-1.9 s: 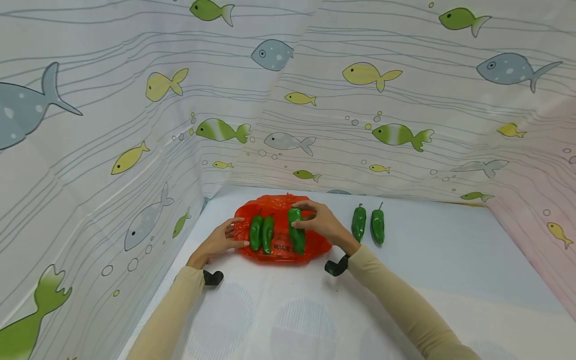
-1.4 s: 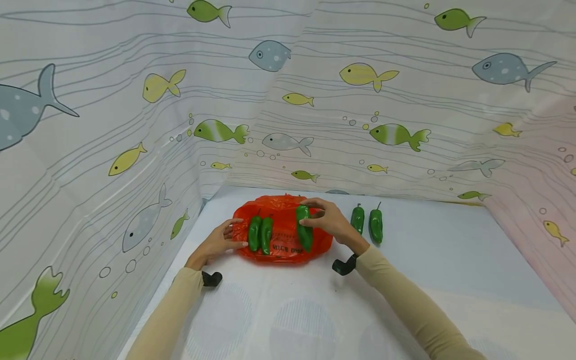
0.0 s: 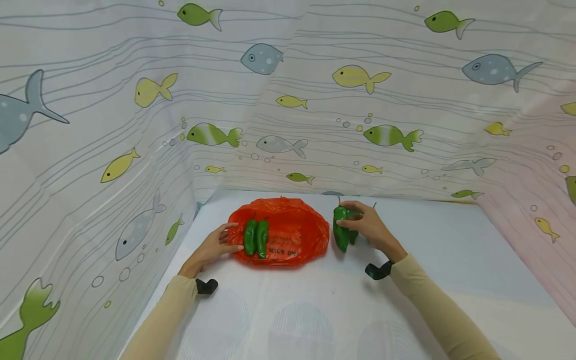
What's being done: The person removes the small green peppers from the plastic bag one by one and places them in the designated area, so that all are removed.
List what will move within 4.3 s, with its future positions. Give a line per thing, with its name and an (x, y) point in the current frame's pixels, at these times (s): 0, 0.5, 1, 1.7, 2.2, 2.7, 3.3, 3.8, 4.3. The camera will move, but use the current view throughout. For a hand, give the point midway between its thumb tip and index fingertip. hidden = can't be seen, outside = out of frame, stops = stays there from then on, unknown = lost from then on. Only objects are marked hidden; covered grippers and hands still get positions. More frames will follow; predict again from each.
small green pepper: (341, 229) (358, 227) (373, 228) (387, 229) stops
right hand: (335, 213) (352, 213) (368, 213) (382, 214) (384, 216) (383, 216) (384, 215) (385, 210) (363, 207)

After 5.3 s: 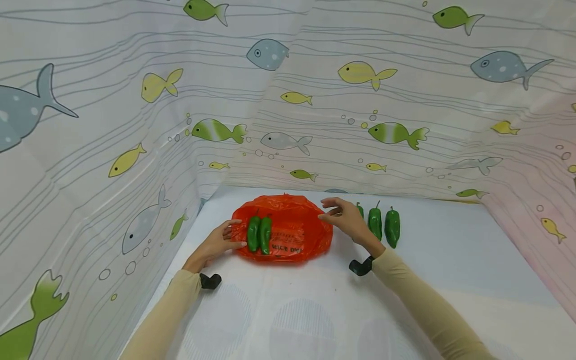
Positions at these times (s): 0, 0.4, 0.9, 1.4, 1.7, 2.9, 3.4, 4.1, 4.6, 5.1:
right hand: (315, 211) (297, 214) (273, 222) (261, 227) (256, 227) (256, 225) (257, 224) (258, 221) (260, 221) (268, 220)

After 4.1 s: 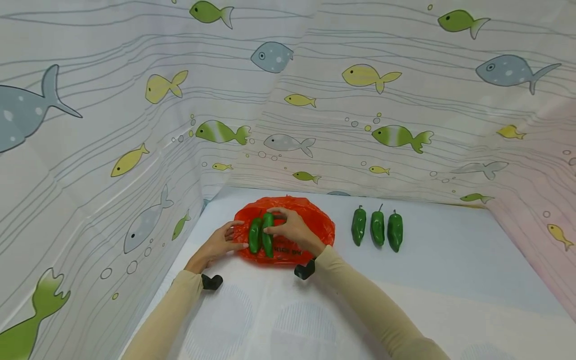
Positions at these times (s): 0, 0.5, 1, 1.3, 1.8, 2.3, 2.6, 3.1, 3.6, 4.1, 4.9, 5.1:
small green pepper: (267, 235) (271, 235) (278, 234) (285, 232) (296, 230) (307, 227) (315, 225) (329, 224) (347, 223) (362, 221) (384, 222) (388, 223)
right hand: (260, 222) (263, 222) (270, 221) (277, 218) (289, 215) (301, 214) (309, 212) (324, 211) (341, 210) (357, 208) (380, 209) (386, 209)

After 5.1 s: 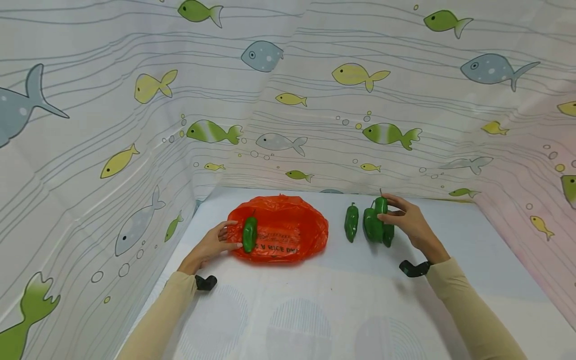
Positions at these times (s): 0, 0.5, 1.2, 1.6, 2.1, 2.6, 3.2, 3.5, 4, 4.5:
small green pepper: (380, 219) (396, 223) (404, 227) stops
right hand: (377, 206) (392, 210) (400, 213) (401, 215) (401, 215) (398, 215) (398, 216) (395, 210) (374, 202) (348, 200)

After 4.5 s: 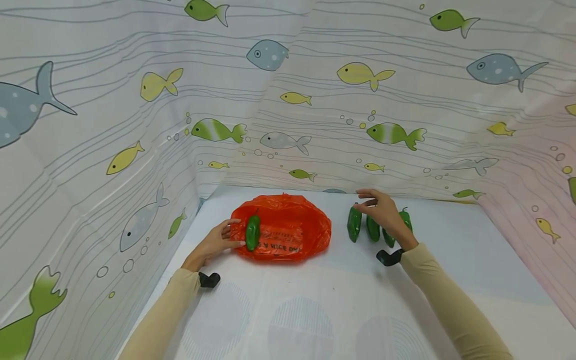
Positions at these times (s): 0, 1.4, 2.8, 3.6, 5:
right hand: (352, 200) (275, 215) (246, 226) (245, 224) (252, 221)

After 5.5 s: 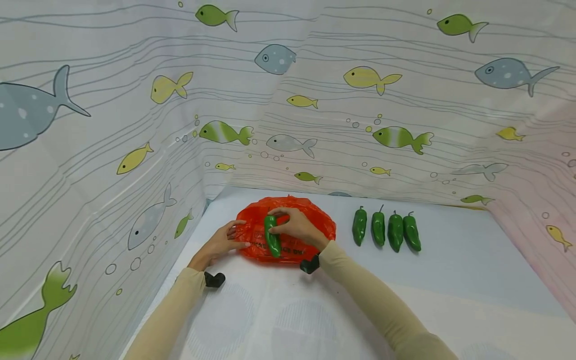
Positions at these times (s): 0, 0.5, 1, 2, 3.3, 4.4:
small green pepper: (272, 236) (278, 237) (290, 232) (323, 224) (368, 223) (399, 227)
right hand: (263, 224) (270, 226) (280, 220) (316, 211) (364, 209) (397, 213)

